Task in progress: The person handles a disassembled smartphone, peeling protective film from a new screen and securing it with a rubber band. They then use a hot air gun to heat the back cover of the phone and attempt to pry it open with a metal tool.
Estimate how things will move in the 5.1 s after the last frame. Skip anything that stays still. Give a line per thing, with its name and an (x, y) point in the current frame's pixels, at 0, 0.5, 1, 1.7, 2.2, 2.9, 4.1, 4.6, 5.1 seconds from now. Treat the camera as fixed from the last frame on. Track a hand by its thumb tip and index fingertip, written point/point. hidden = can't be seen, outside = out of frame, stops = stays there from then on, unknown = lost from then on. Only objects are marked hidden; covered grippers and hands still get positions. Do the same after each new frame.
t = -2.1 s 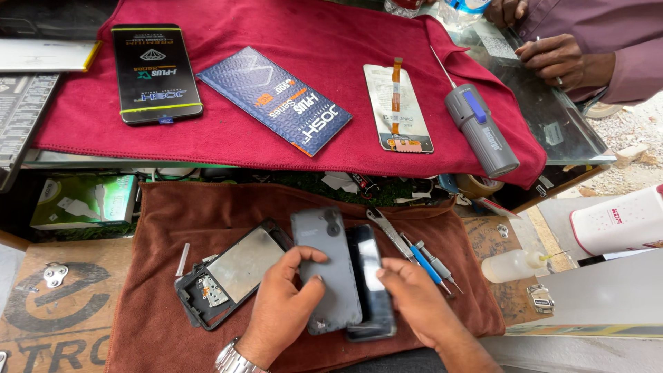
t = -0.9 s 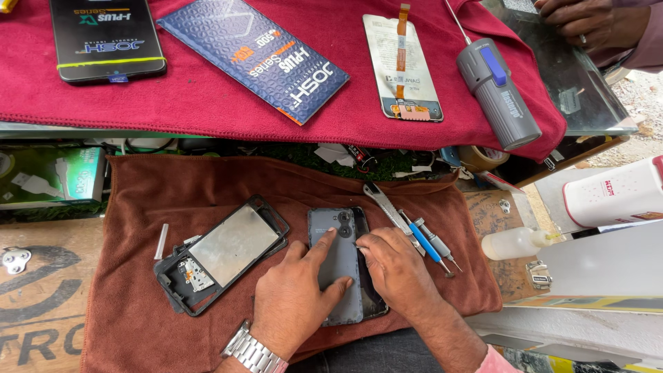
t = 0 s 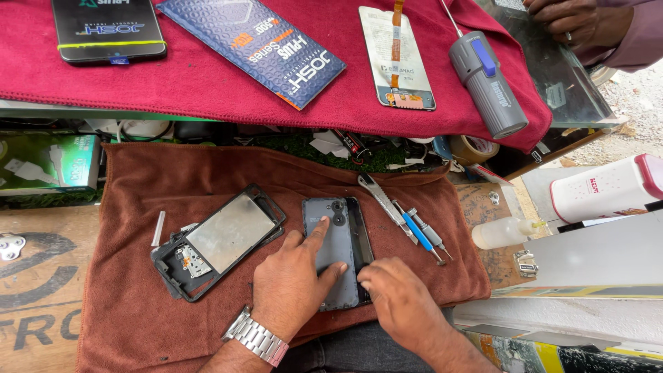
grey phone back cover: (330, 254) (329, 253) (328, 258) (326, 277) stops
small metal blade: (352, 262) (350, 258) (352, 246) (355, 230) hidden hidden hidden hidden hidden
left hand: (345, 272)/(324, 214) (342, 270)/(319, 214) (341, 279)/(323, 221) (343, 285)/(332, 219) (345, 286)/(331, 219) (344, 286)/(331, 220) (345, 289)/(331, 223) (344, 289)/(330, 225) (333, 270)/(326, 218)
right hand: (369, 283)/(364, 274) (363, 266)/(354, 253) (369, 305)/(366, 299) (362, 232)/(360, 226) (357, 247)/(356, 238) (360, 251)/(357, 242) (364, 253)/(362, 247) (359, 275)/(355, 258) (383, 286)/(383, 275)

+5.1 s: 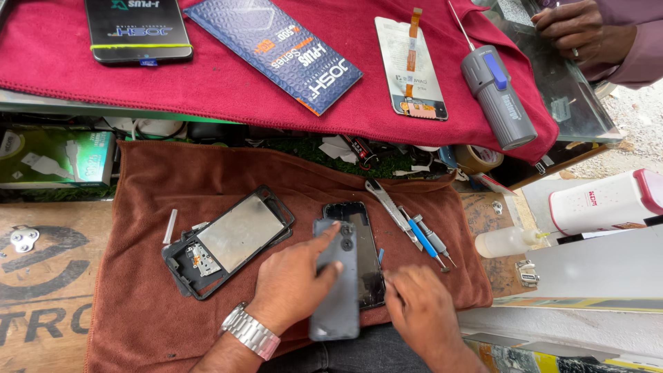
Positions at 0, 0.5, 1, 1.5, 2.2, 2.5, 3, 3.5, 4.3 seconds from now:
grey phone back cover: (335, 280) (278, 258) (339, 314) (320, 272) (313, 268) (311, 268) (307, 259) (307, 259) (310, 263)
small metal blade: hidden hidden (392, 273) (401, 245) (354, 234) stops
left hand: (341, 272)/(335, 220) (289, 235)/(346, 232) (345, 301)/(367, 268) (336, 306)/(353, 255) (326, 300)/(348, 246) (331, 302)/(345, 248) (323, 287)/(347, 245) (323, 280)/(346, 243) (321, 280)/(346, 246)
right hand: (389, 289)/(389, 278) (420, 301)/(426, 298) (406, 262)/(381, 265) (393, 249)/(392, 234) (367, 243)/(358, 234) (368, 247)/(359, 236) (363, 243)/(359, 237) (359, 237)/(355, 229) (359, 235)/(358, 228)

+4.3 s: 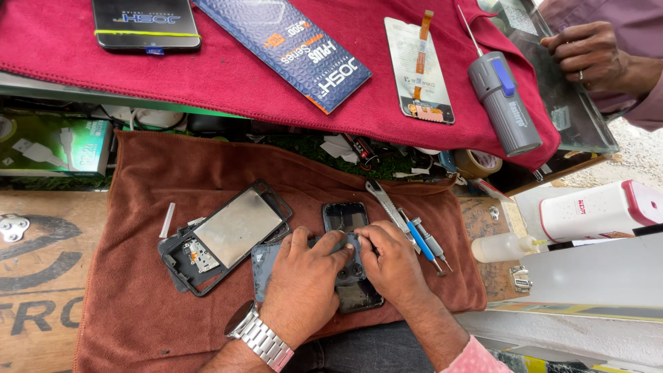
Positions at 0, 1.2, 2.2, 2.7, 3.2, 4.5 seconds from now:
small metal blade: (353, 235) (374, 252) (372, 252) (369, 253) (366, 248) (375, 228)
left hand: (322, 283)/(348, 250) (330, 286)/(349, 249) (329, 287)/(351, 244) (331, 291)/(349, 245) (327, 289)/(349, 245) (330, 298)/(353, 253)
right hand: (361, 239)/(359, 232) (373, 257)/(370, 246) (372, 253)/(372, 248) (373, 258)/(372, 252) (371, 251)/(369, 245) (374, 232)/(370, 228)

